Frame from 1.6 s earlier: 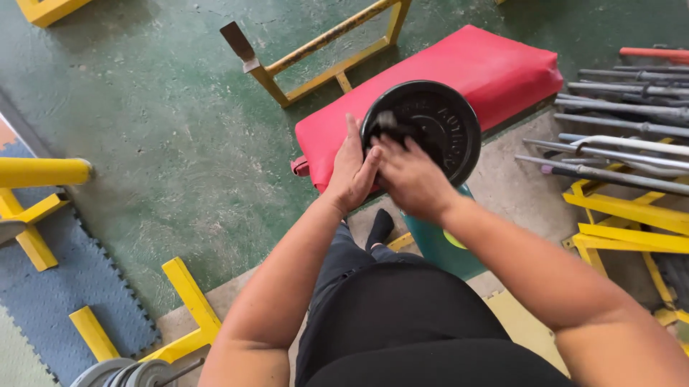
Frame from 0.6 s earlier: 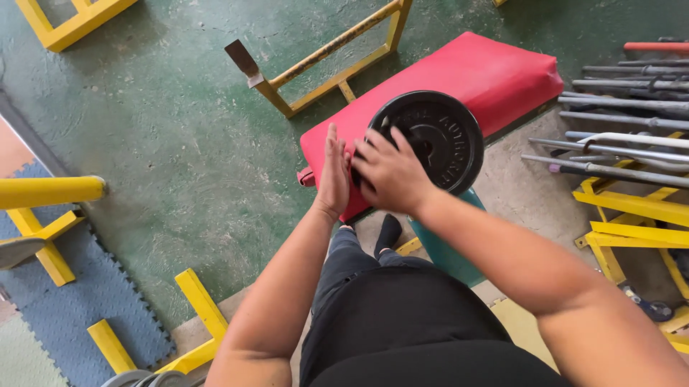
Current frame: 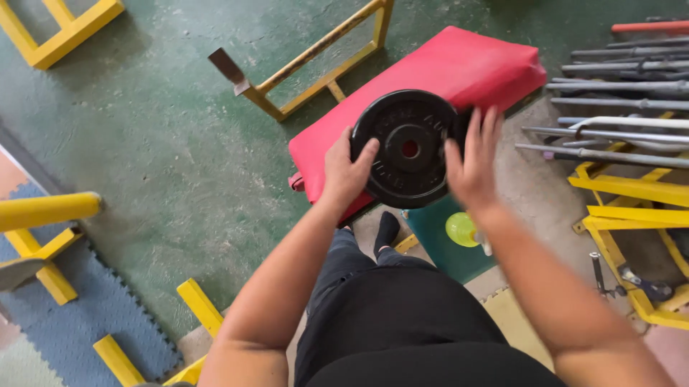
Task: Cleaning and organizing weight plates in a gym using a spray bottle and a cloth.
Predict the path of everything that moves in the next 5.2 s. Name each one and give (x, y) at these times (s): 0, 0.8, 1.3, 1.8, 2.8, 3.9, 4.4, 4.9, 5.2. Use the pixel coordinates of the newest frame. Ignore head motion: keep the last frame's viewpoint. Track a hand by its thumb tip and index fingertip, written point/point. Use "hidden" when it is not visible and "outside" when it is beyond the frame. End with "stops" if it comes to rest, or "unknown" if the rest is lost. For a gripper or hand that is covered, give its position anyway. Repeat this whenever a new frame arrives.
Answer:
black weight plate: (409, 148) (425, 133) (441, 132) (432, 132) (450, 156) (461, 317) (483, 309) (497, 276) (490, 279)
black cloth: (461, 129) (469, 176) (499, 132) (465, 110) (487, 146) (507, 311) (512, 303) (519, 262) (516, 268)
left hand: (375, 144)/(351, 125) (411, 113)/(388, 107) (430, 141)/(424, 104) (432, 142)/(412, 120) (444, 171)/(426, 151) (449, 334)/(442, 315) (471, 324)/(470, 307) (485, 293)/(486, 277) (489, 288)/(483, 273)
right hand: (448, 145)/(477, 112) (464, 163)/(460, 138) (487, 150)/(496, 107) (477, 101)/(470, 103) (511, 117)/(485, 123) (545, 303)/(510, 300) (534, 296)/(519, 293) (534, 247)/(519, 249) (504, 273)/(501, 273)

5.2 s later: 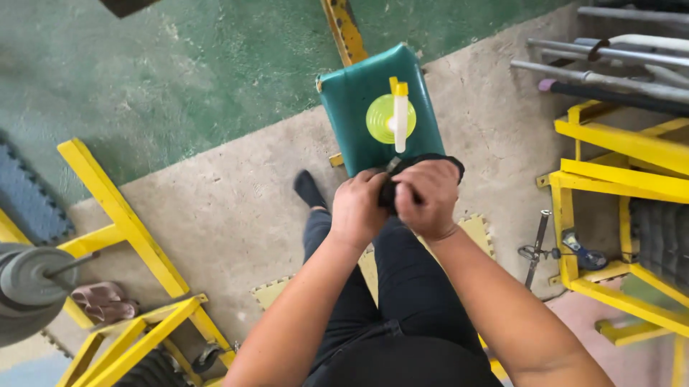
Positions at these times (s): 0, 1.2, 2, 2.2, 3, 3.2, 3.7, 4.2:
black weight plate: (390, 185) (392, 191) (386, 199) (386, 199) (381, 209) stops
black cloth: (425, 172) (440, 186) (404, 183) (364, 258) (368, 183) (352, 227) (352, 189) (420, 203)
left hand: (389, 201)/(387, 178) (392, 230)/(391, 205) (354, 220)/(352, 207) (349, 248)/(366, 210) (348, 237)/(361, 204) (349, 234)/(368, 200) (342, 232)/(356, 197) (340, 232)/(356, 203)
right hand: (405, 175)/(403, 177) (428, 162)/(425, 164) (408, 187)/(398, 156) (371, 256)/(343, 245) (373, 185)/(373, 174) (356, 220)/(353, 205) (363, 192)/(347, 181) (438, 218)/(411, 216)

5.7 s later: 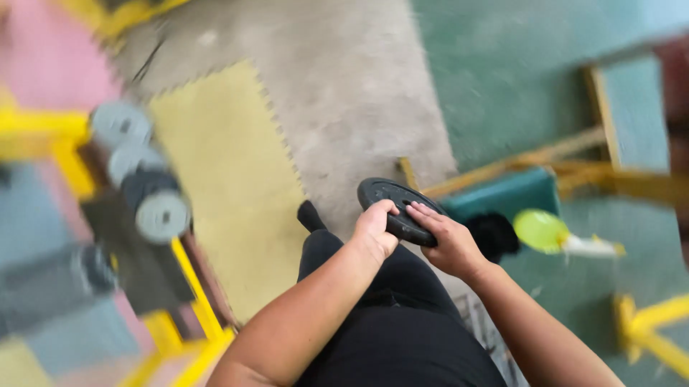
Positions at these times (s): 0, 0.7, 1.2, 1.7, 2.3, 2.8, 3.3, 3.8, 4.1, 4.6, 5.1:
black weight plate: (402, 210) (162, 272) (138, 257) (121, 271) (116, 284) (148, 231) (145, 188) (152, 189) (155, 191) (141, 194) (141, 194)
left hand: (393, 210)/(392, 205) (189, 256)/(198, 253) (169, 257)/(176, 253) (147, 270)/(155, 267) (129, 285)/(133, 288) (156, 238)/(151, 238) (152, 198)/(145, 195) (154, 198)/(146, 198) (153, 203)/(139, 197) (145, 245)/(129, 226) (65, 268)/(39, 245)
right hand: (426, 242)/(407, 208) (174, 278)/(152, 271) (136, 256)/(124, 260) (127, 268)/(110, 272) (149, 302)/(160, 294) (177, 245)/(171, 247) (163, 206)/(173, 205) (171, 210)/(179, 200) (168, 222)/(179, 197) (155, 246)/(158, 218) (73, 274)/(61, 242)

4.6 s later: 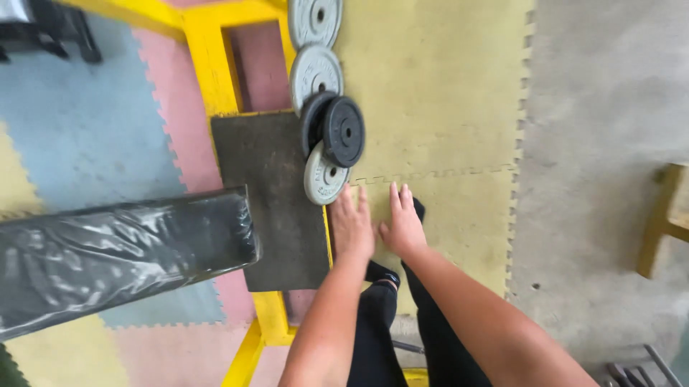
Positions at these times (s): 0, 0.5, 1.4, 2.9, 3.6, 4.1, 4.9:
left hand: (371, 223)/(356, 187) (586, 344)/(678, 307) unknown
right hand: (382, 226)/(398, 184) (581, 355)/(671, 293) unknown

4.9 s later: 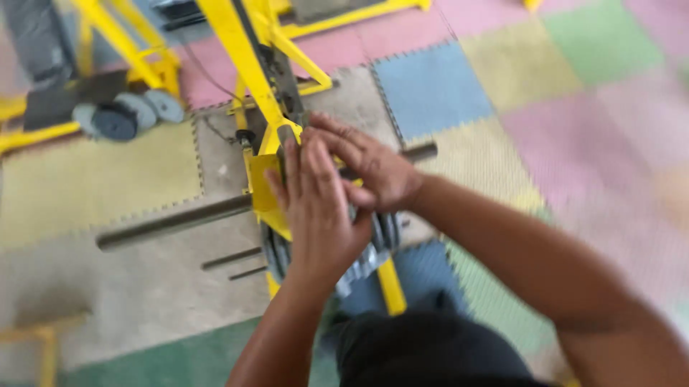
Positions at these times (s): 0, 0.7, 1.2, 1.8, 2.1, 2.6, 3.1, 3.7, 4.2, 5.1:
worn gray barbell weight plate: (334, 173) (307, 145) (298, 151) (300, 157) (303, 172) (299, 190) (312, 194) (337, 182) stops
left hand: (360, 194)/(316, 136) (337, 166)/(312, 127) (346, 167)/(321, 135) (353, 177)/(334, 164) (357, 194)/(317, 217) (322, 242)/(289, 255) (362, 228)/(328, 245) (407, 179)/(391, 202) (399, 183)/(383, 205) (407, 181)/(394, 207)
right hand: (338, 189)/(311, 134) (331, 171)/(313, 118) (329, 158)/(314, 109) (297, 120)/(299, 123) (293, 108)/(295, 119) (300, 99)/(280, 136) (313, 102)/(306, 143) (365, 102)/(340, 120) (362, 101)/(344, 120) (365, 105)/(344, 125)

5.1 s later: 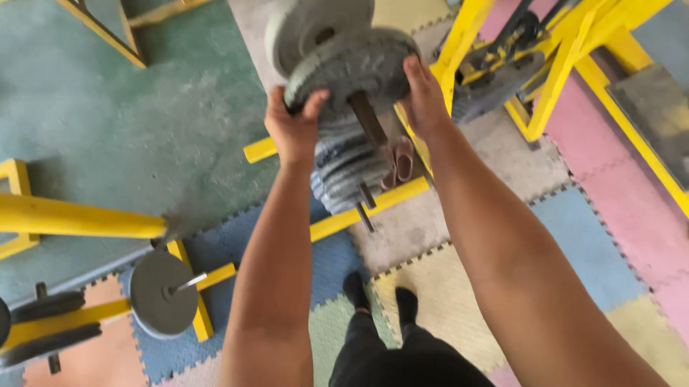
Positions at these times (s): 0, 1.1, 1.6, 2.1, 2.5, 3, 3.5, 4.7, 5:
worn gray barbell weight plate: (353, 80) (403, 168) (390, 285) (280, 268) (148, 218) (85, 177) (55, 58) outside outside
left hand: (326, 94)/(304, 92) (376, 179)/(344, 184) (356, 293)/(348, 300) (247, 306)/(221, 283) (104, 252)/(82, 233) (46, 208)/(22, 199) (25, 80)/(6, 81) outside outside
right hand: (414, 62)/(399, 60) (475, 117)/(432, 114) (420, 247)/(409, 243) (297, 217)/(293, 222) (173, 167)/(175, 173) (99, 123)/(103, 130) (65, 12)/(73, 24) outside outside

